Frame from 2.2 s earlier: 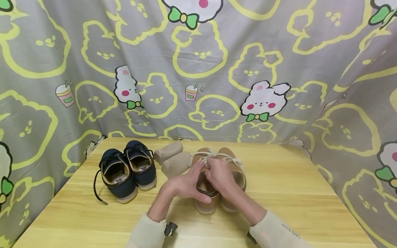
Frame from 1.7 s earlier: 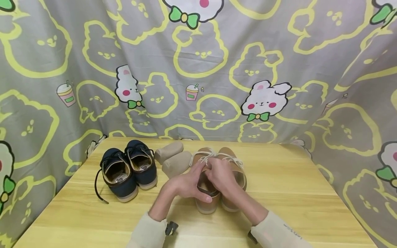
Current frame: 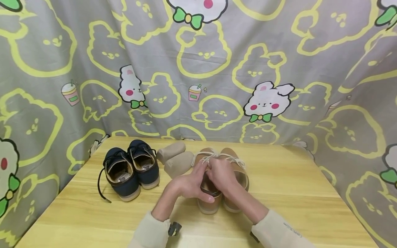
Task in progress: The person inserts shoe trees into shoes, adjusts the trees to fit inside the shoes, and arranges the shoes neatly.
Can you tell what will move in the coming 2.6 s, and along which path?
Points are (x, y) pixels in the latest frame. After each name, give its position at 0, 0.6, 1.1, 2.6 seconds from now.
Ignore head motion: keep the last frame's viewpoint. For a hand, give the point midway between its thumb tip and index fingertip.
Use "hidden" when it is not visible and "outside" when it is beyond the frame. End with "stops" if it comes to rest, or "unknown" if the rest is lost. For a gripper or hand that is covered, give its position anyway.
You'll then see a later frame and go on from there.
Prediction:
left hand: (212, 180) (211, 180) (211, 180) (206, 166)
right hand: (211, 172) (213, 175) (212, 177) (235, 160)

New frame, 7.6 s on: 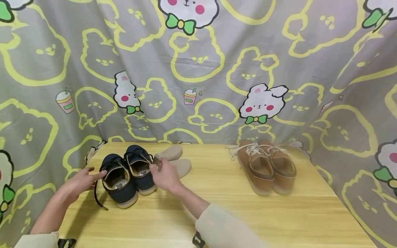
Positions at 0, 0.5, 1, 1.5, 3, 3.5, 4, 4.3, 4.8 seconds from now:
navy lace-up shoe: (118, 181) (118, 181) (120, 182) (123, 185) (204, 161) (209, 174) (206, 175) (204, 176) (203, 177)
navy lace-up shoe: (141, 169) (140, 169) (143, 174) (147, 179) (226, 164) (231, 176) (230, 176) (232, 177) (234, 178)
right hand: (154, 164) (147, 170) (147, 178) (148, 182) (235, 168) (240, 177) (239, 176) (242, 175) (248, 175)

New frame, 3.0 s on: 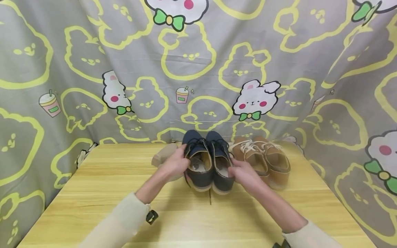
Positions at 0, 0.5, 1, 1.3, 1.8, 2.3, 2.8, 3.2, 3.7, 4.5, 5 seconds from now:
navy lace-up shoe: (198, 161) (204, 173) (201, 175) (198, 175) (198, 177) stops
navy lace-up shoe: (221, 163) (226, 174) (224, 175) (227, 175) stops
left hand: (187, 152) (196, 165) (194, 168) (191, 169) (191, 171) (191, 171) (188, 171) (182, 166) (163, 161) (162, 180) (160, 172)
right hand: (230, 167) (235, 175) (234, 174) (237, 173) (243, 173) (242, 173) (240, 175) (242, 168) (239, 167) (242, 167) (245, 168)

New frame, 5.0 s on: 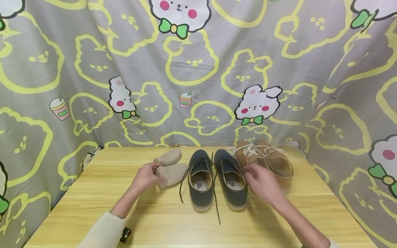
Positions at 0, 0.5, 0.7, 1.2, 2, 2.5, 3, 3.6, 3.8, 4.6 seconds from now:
beige shoe tree: (172, 175) (172, 172) (171, 172) (169, 166) (172, 164) (185, 159) (206, 164) (224, 170) (227, 173) (235, 174)
left hand: (163, 175) (162, 171) (161, 170) (159, 165) (160, 162) (170, 159) (190, 162) (208, 169) (210, 171) (223, 172)
right hand: (247, 171) (248, 171) (249, 170) (239, 174) (233, 176) stops

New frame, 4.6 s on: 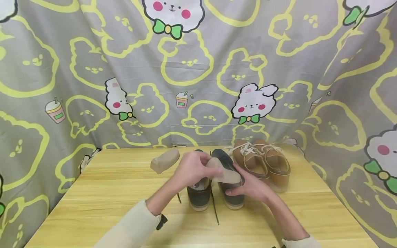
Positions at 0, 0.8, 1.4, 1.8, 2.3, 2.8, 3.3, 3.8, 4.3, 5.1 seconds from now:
beige shoe tree: (223, 172) (232, 173) (233, 173) (232, 175) (232, 175) (233, 175) (234, 179) (233, 177) stops
left hand: (218, 171) (236, 166) (238, 171) (233, 173) (235, 172) (237, 176) (237, 177) (232, 173) (229, 174) (228, 177)

